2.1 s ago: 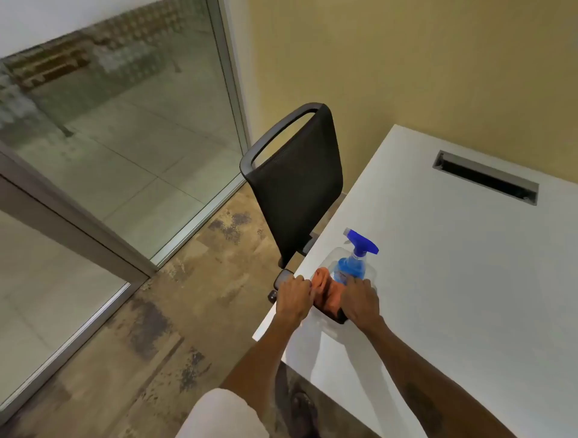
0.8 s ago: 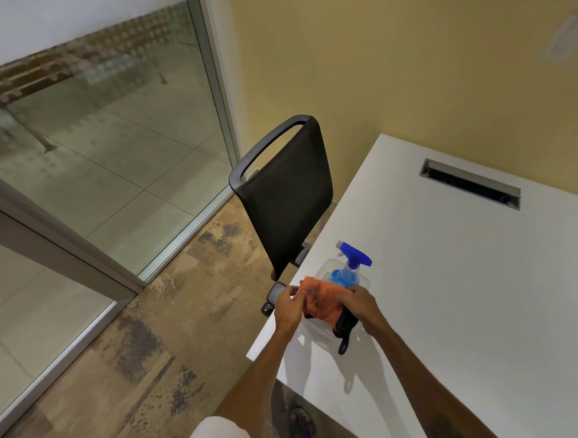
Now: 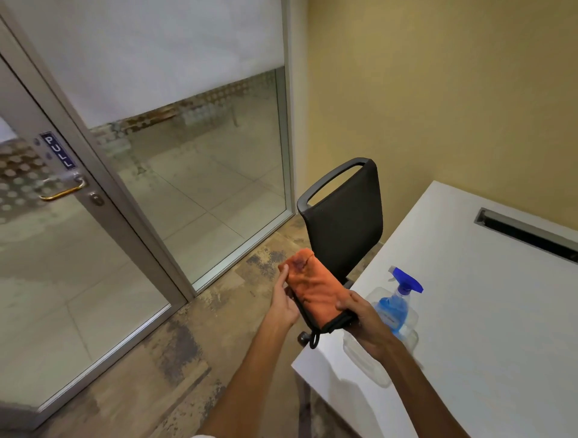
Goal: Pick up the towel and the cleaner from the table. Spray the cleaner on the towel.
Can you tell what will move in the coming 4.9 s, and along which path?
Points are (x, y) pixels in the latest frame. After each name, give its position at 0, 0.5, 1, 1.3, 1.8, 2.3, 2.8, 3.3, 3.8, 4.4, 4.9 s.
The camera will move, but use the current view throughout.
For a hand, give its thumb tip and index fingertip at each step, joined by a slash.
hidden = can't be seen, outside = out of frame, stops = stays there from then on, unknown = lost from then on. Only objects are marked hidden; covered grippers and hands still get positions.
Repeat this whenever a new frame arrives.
orange towel with black trim: (316, 291) (317, 300) (313, 297) (307, 285) (289, 276) (242, 262) (196, 265) (177, 267) (177, 269) (180, 270) (184, 265)
blue spray cleaner bottle: (395, 306) (395, 306) (392, 309) (389, 309) (377, 302) (293, 324) (248, 331) (237, 331) (238, 336) (248, 326) (244, 342)
left hand: (291, 264)/(304, 277) (298, 272)/(308, 275) (291, 265)/(305, 272) (280, 259)/(296, 266) (262, 248)/(277, 254) (215, 230)/(235, 237) (162, 225)/(187, 236) (148, 229)/(174, 237) (148, 230)/(174, 236) (146, 231)/(172, 239) (151, 227)/(177, 234)
right hand: (335, 297)/(333, 293) (397, 316)/(413, 315) (393, 296)/(401, 294) (391, 300)/(399, 295) (371, 265)/(373, 263) (273, 284)/(278, 279) (210, 287)/(211, 286) (186, 282)/(195, 289) (181, 289)/(193, 292) (203, 271)/(211, 279) (195, 290)/(203, 291)

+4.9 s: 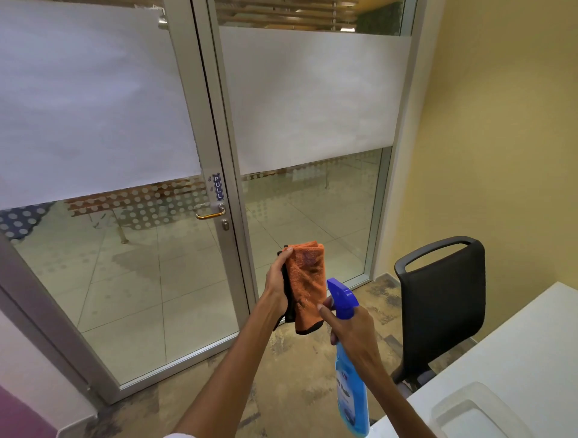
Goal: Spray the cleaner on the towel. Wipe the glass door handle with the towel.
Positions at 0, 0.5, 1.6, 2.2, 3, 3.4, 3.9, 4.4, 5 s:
orange towel with black trim: (306, 287) (310, 290) (402, 336) (437, 345) (417, 338) (398, 337) (354, 326) (288, 295) (248, 291)
blue spray cleaner bottle: (350, 368) (352, 360) (510, 380) (530, 404) (524, 393) (512, 395) (512, 395) (512, 395) hidden
left hand: (293, 251)/(304, 262) (300, 254)/(311, 265) (391, 296)/(402, 308) (424, 305)/(435, 315) (403, 300)/(412, 309) (384, 300)/(394, 309) (339, 290)/(352, 298) (281, 254)/(294, 265) (234, 253)/(243, 254)
right hand: (321, 307)/(328, 310) (326, 298)/(332, 299) (485, 348)/(470, 335) (516, 389)/(499, 373) (506, 378)/(511, 365) (479, 419)/(509, 408) (387, 316)/(394, 300) (312, 275)/(306, 252) (260, 251)/(260, 247)

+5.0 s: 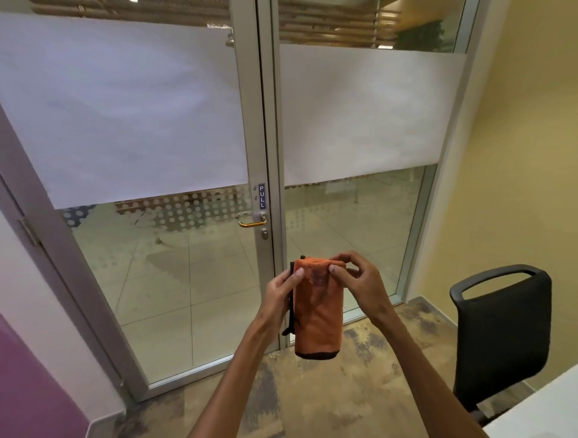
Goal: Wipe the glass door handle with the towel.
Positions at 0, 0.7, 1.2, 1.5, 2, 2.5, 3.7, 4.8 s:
orange towel with black trim: (317, 307) (286, 278) (281, 228) (286, 221) (284, 208) (277, 198) (263, 189) (272, 210)
left hand: (305, 267)/(310, 268) (275, 244)/(284, 249) (271, 206)/(276, 209) (259, 194)/(265, 194) (254, 163)/(255, 156) (256, 147)/(258, 132) (259, 148)/(260, 132) (261, 150)/(262, 134)
right hand: (331, 267)/(331, 262) (287, 265)/(284, 257) (282, 216)/(274, 217) (290, 208)/(277, 212) (292, 195)/(284, 198) (278, 184)/(283, 188) (251, 193)/(255, 177) (259, 215)/(254, 208)

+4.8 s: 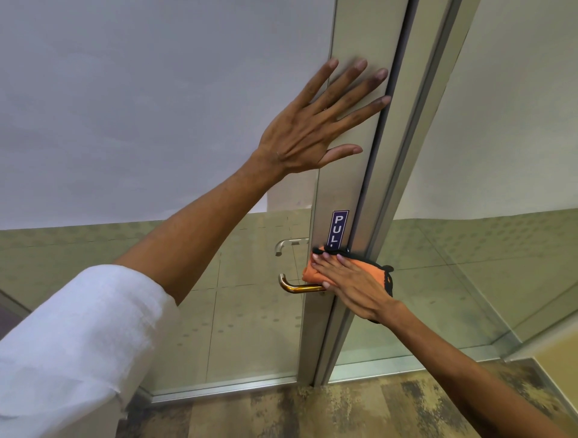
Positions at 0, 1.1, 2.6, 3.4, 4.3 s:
orange towel with black trim: (354, 274) (299, 302) (359, 275) (361, 328) (324, 309)
right hand: (324, 280)/(315, 257) (270, 286)/(269, 268) (345, 298)/(319, 296) (345, 309)/(338, 290) (334, 271)/(325, 277)

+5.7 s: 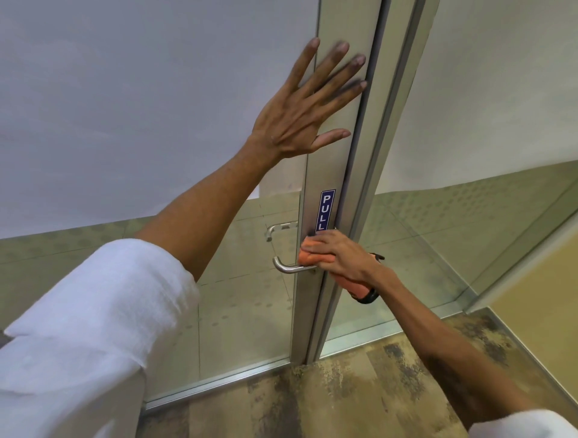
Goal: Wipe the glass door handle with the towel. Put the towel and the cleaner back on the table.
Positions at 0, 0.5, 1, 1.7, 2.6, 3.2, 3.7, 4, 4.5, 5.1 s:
orange towel with black trim: (341, 274) (282, 287) (300, 288) (356, 272) (396, 279) (447, 332) outside outside outside hidden
left hand: (356, 131)/(367, 71) (357, 131)/(367, 71) (358, 131)/(367, 72) (356, 129)/(367, 74) (390, 183)/(364, 138) (397, 291)/(423, 287) outside outside unknown
right hand: (315, 260)/(306, 244) (288, 249)/(281, 242) (274, 288)/(266, 272) (332, 286)/(316, 276) (432, 240)/(391, 239) (510, 284)/(458, 273) outside outside unknown

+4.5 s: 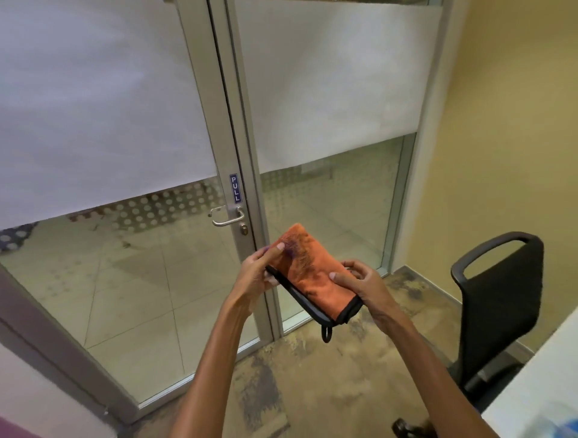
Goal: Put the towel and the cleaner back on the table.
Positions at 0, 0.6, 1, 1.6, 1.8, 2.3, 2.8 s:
orange towel with black trim: (313, 275) (461, 327) (547, 386) outside outside outside outside
left hand: (287, 250)/(286, 249) (420, 303)/(416, 303) (494, 358)/(499, 356) (544, 415)/(524, 405) (553, 424)/(526, 405) (568, 435)/(557, 435) (567, 431)/(533, 433)
right hand: (331, 277)/(334, 268) (511, 332)/(502, 315) outside outside outside outside outside

